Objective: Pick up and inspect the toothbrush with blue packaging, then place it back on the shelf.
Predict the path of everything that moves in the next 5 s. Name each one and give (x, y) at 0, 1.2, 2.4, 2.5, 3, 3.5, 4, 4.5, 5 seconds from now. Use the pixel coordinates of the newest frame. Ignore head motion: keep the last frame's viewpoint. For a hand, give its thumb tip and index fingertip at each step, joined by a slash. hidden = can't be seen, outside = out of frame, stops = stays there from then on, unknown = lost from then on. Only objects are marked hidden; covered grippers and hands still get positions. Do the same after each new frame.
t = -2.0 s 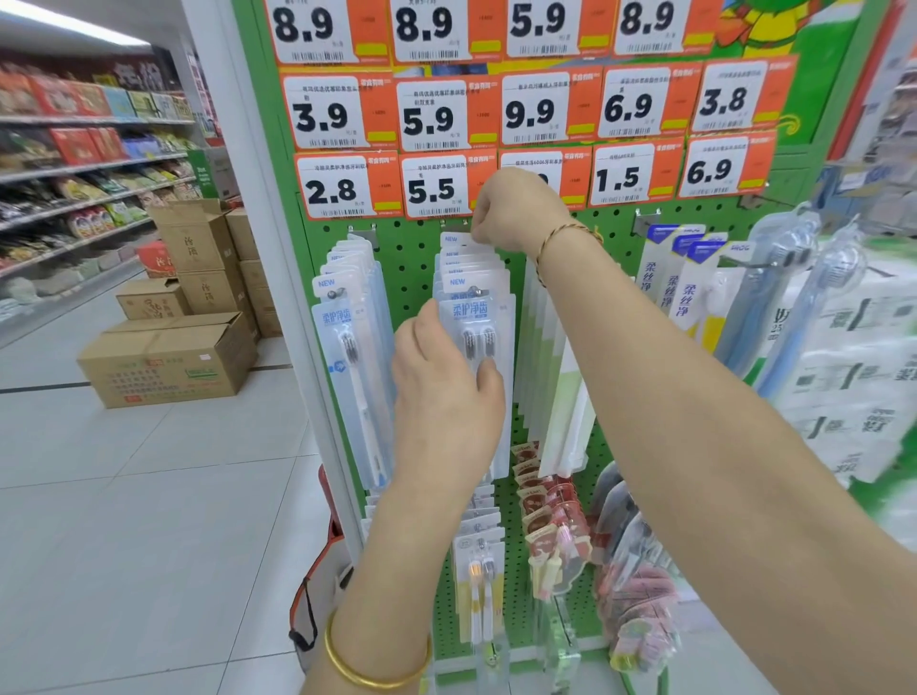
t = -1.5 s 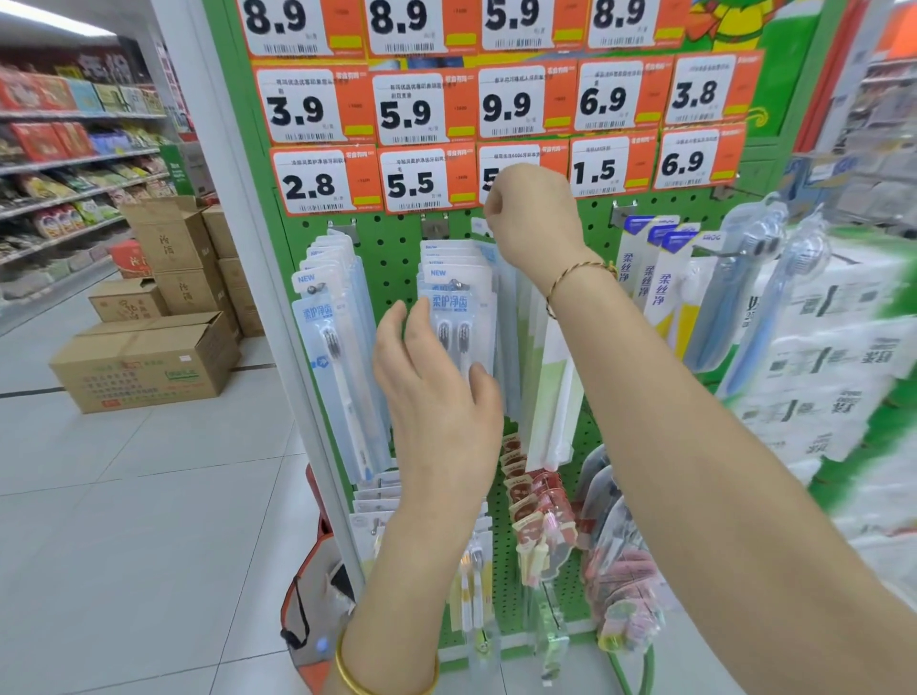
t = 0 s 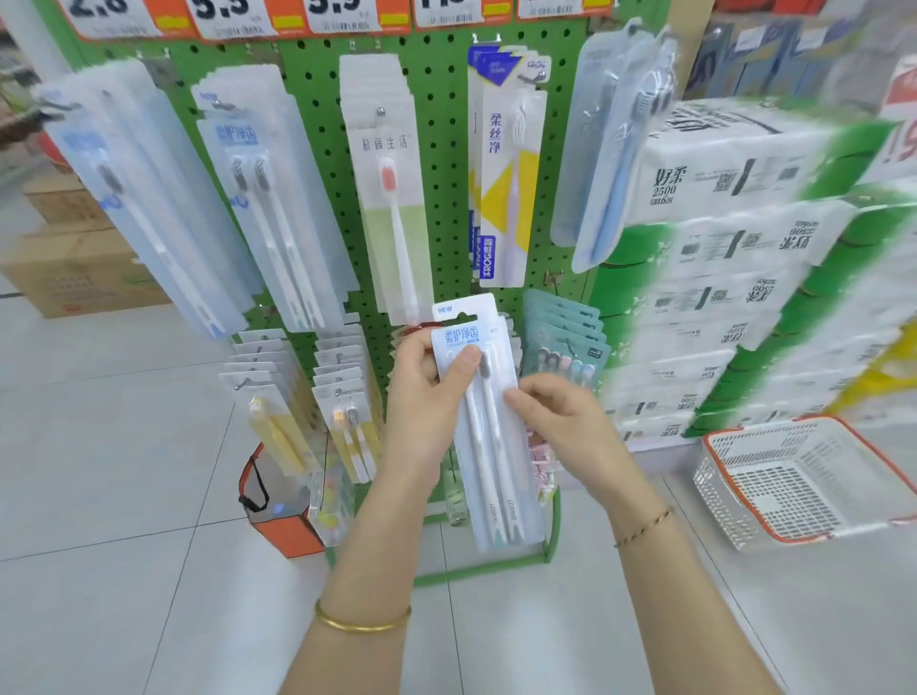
blue twin toothbrush pack: (487, 423) (493, 429) (529, 410) (534, 404) (553, 398) (530, 384) (512, 397) (483, 426) (417, 399)
left hand: (473, 349)/(459, 332) (482, 353)/(457, 316) (532, 470)/(525, 381) (532, 488)/(523, 383) (538, 527)/(525, 401) (508, 476)/(532, 392) (507, 456)/(520, 449) (454, 323)/(463, 336) (382, 282)/(405, 288)
right hand: (506, 393)/(504, 411) (508, 404)/(509, 421) (554, 376)/(549, 402) (559, 372)/(555, 399) (583, 369)/(584, 399) (553, 372)/(547, 361) (531, 392)/(525, 372) (503, 424)/(494, 401) (409, 440)/(403, 395)

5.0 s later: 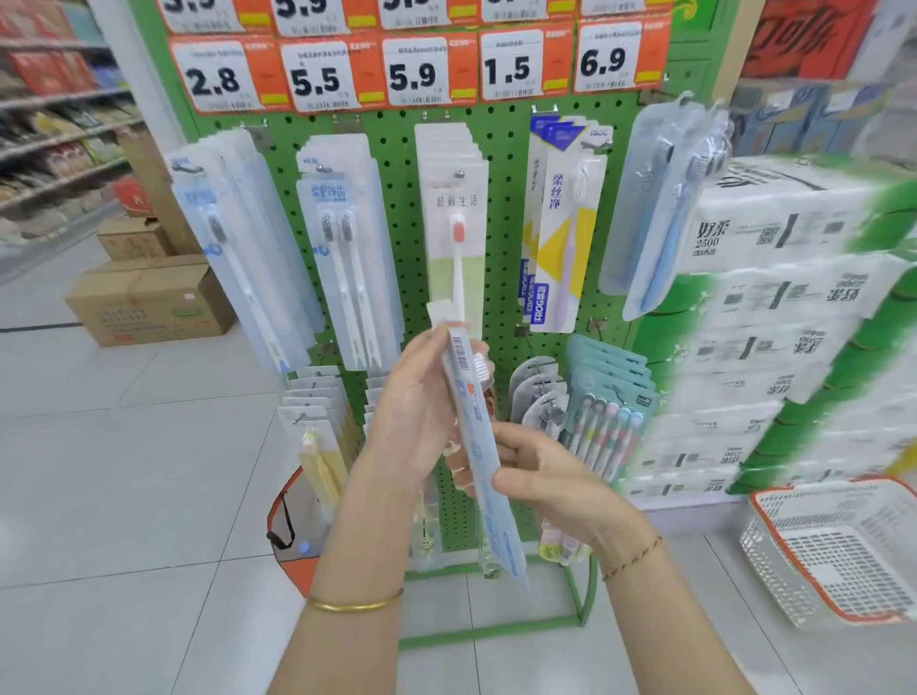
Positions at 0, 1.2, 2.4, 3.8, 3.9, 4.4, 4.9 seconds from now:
blue twin toothbrush pack: (477, 437) (367, 289) (357, 264) (343, 266) stops
pink toothbrush in white-green pack: (457, 255) (457, 255) (457, 255) (522, 370) (539, 405) (576, 475) (580, 468)
left hand: (448, 323)/(469, 329) (331, 264)/(301, 213) (351, 269)/(347, 214) (495, 272)/(500, 285) (521, 301)/(519, 315) (561, 380)/(542, 382) (590, 425)/(549, 400)
right hand: (474, 478)/(456, 433) (345, 293)/(387, 255) (464, 293)/(497, 262) (533, 342)/(533, 362) (548, 374)/(553, 395) (587, 442)/(617, 469) (596, 427)/(604, 455)

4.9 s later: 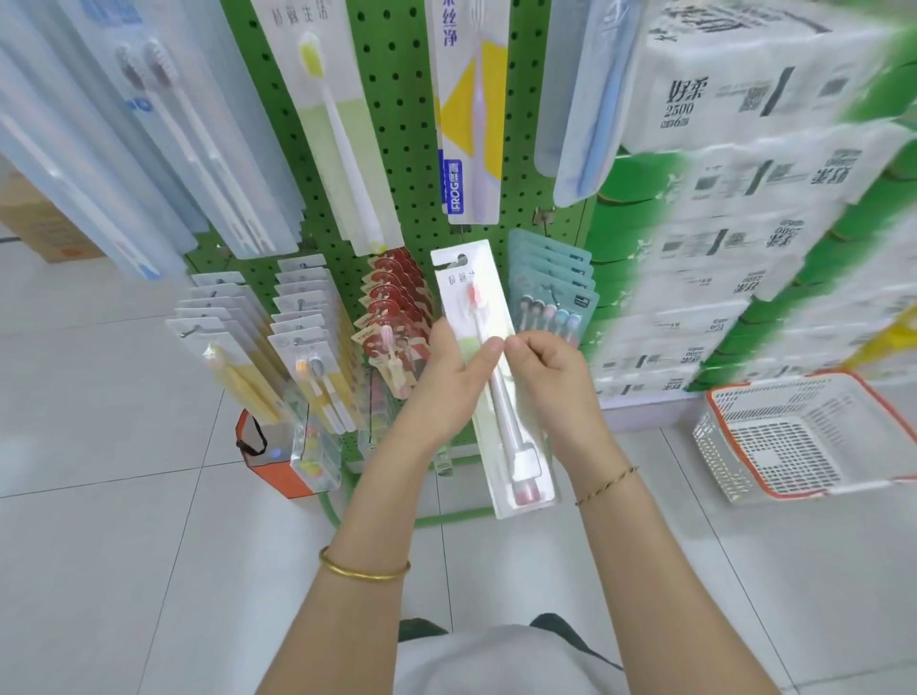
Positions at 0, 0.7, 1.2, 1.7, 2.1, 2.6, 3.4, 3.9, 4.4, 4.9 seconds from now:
pink toothbrush in white-green pack: (494, 380) (527, 349) (541, 345) (530, 347) (481, 353) (423, 352) (351, 151) (347, 151) (334, 133) (347, 145)
lime toothbrush in white-green pack: (334, 122) (334, 122) (334, 122) (334, 122) (334, 122) (334, 122) hidden hidden hidden (385, 110)
left hand: (501, 333)/(466, 306) (546, 439)/(520, 335) (524, 459)/(522, 352) (497, 432)/(508, 375) (488, 364)/(490, 366) (392, 248)/(408, 260) (276, 46)/(288, 43) (295, 82)/(302, 67) (287, 69)/(282, 56) (271, 63)/(280, 71)
right hand: (511, 335)/(514, 365) (556, 317)/(568, 354) (563, 316)/(571, 352) (548, 337)/(537, 338) (506, 345)/(498, 345) (434, 348)/(432, 344) (294, 167)/(367, 148) (324, 141)/(370, 137) outside outside

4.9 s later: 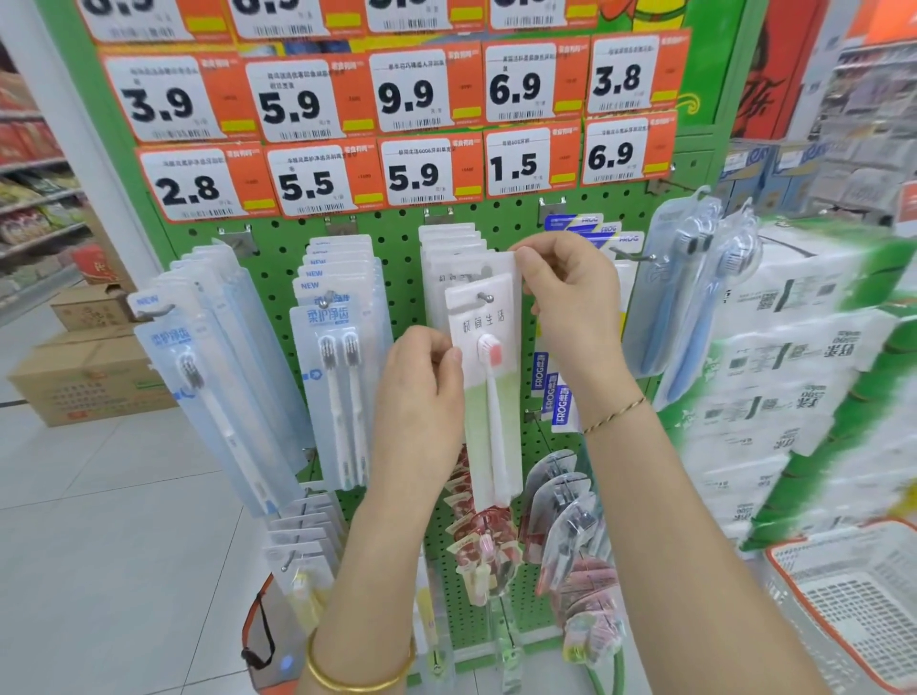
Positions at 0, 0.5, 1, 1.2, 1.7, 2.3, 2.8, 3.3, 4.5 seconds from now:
pink toothbrush in white-green pack: (490, 390) (493, 394) (471, 377) stops
lime toothbrush in white-green pack: (510, 351) (542, 389) (608, 491) (628, 558) (642, 612) (668, 594) (695, 578) (686, 578) (629, 619)
left hand: (450, 342)/(457, 348) (448, 343)/(456, 348) (527, 426)/(517, 402) (613, 498)/(604, 475) (613, 492)/(620, 514) (723, 645)/(671, 572) outside/(702, 610) (678, 655)/(678, 612) (592, 491)/(601, 503)
right hand: (526, 252)/(514, 250) (586, 300)/(571, 297) (640, 388)/(631, 387) (662, 438)/(657, 444) (656, 561)/(668, 605) (684, 554)/(715, 607) (707, 539)/(738, 593) (704, 560)/(696, 567) (650, 623)/(635, 597)

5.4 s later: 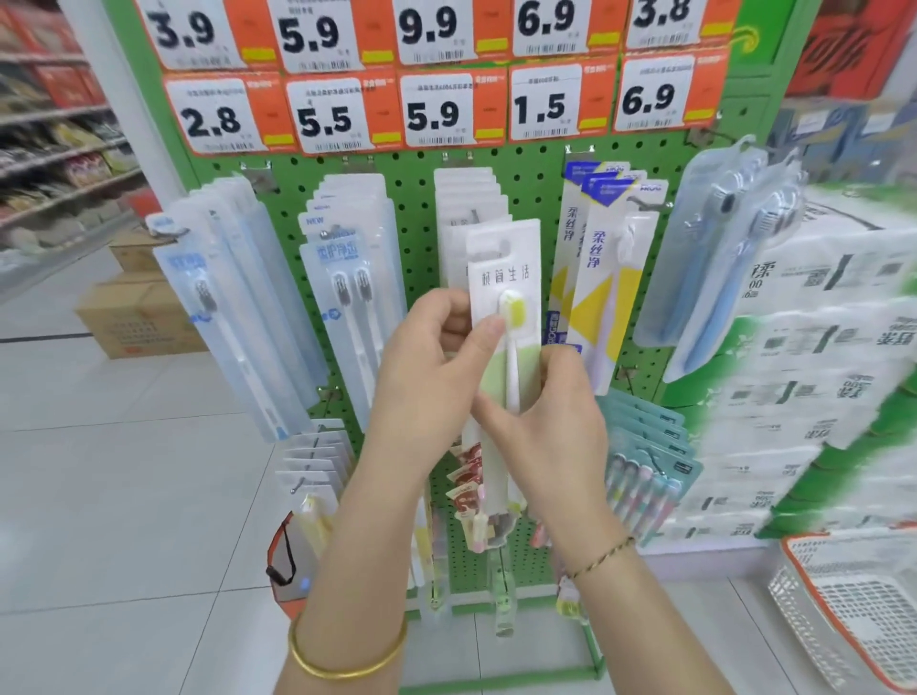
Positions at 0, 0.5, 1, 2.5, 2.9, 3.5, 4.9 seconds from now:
lime toothbrush in white-green pack: (509, 361) (484, 348) (478, 335) (490, 339) stops
pink toothbrush in white-green pack: hidden hidden hidden (652, 555) (666, 575) (686, 534) (614, 560)
left hand: (496, 310)/(498, 304) (460, 296)/(471, 298) (457, 288)/(460, 302) (665, 437)/(668, 455) (638, 431)/(652, 474) (720, 559)/(680, 488) (598, 428)/(595, 429)
right hand: (457, 383)/(523, 377) (483, 340)/(519, 331) (513, 174)/(496, 182) (694, 407)/(694, 419) (682, 530)/(708, 574) (712, 493)/(740, 546) (635, 542)/(628, 551)

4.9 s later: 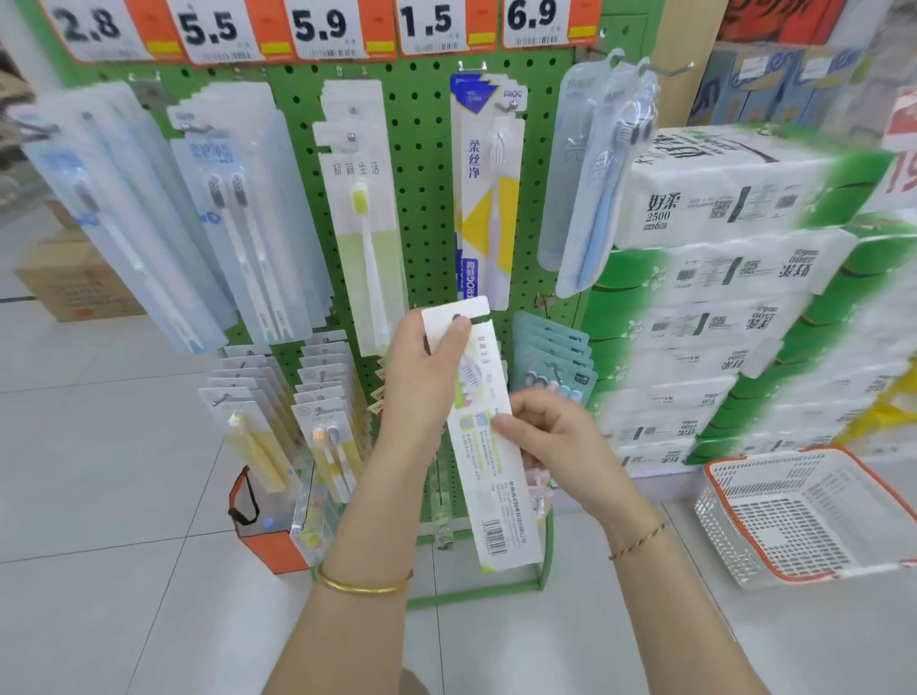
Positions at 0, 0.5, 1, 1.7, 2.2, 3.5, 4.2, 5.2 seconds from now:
pink toothbrush in white-green pack: (484, 433) (427, 320) (393, 265) (377, 253) (374, 252) (365, 239) stops
blue toothbrush in white-green pack: hidden hidden hidden hidden hidden (484, 340) (533, 458) (586, 410)
left hand: (466, 317)/(465, 319) (386, 192)/(402, 183) (348, 189)/(345, 178) (340, 187)/(341, 182) (339, 186)/(343, 181) (493, 287)/(489, 275) (553, 388)/(544, 379) (543, 490)/(547, 422)
right hand: (500, 416)/(494, 423) (383, 341)/(399, 307) (326, 261)/(406, 259) (403, 84)/(392, 76) (374, 87)/(368, 94) (525, 241)/(516, 235) (562, 364)/(557, 380) (636, 376)/(631, 383)

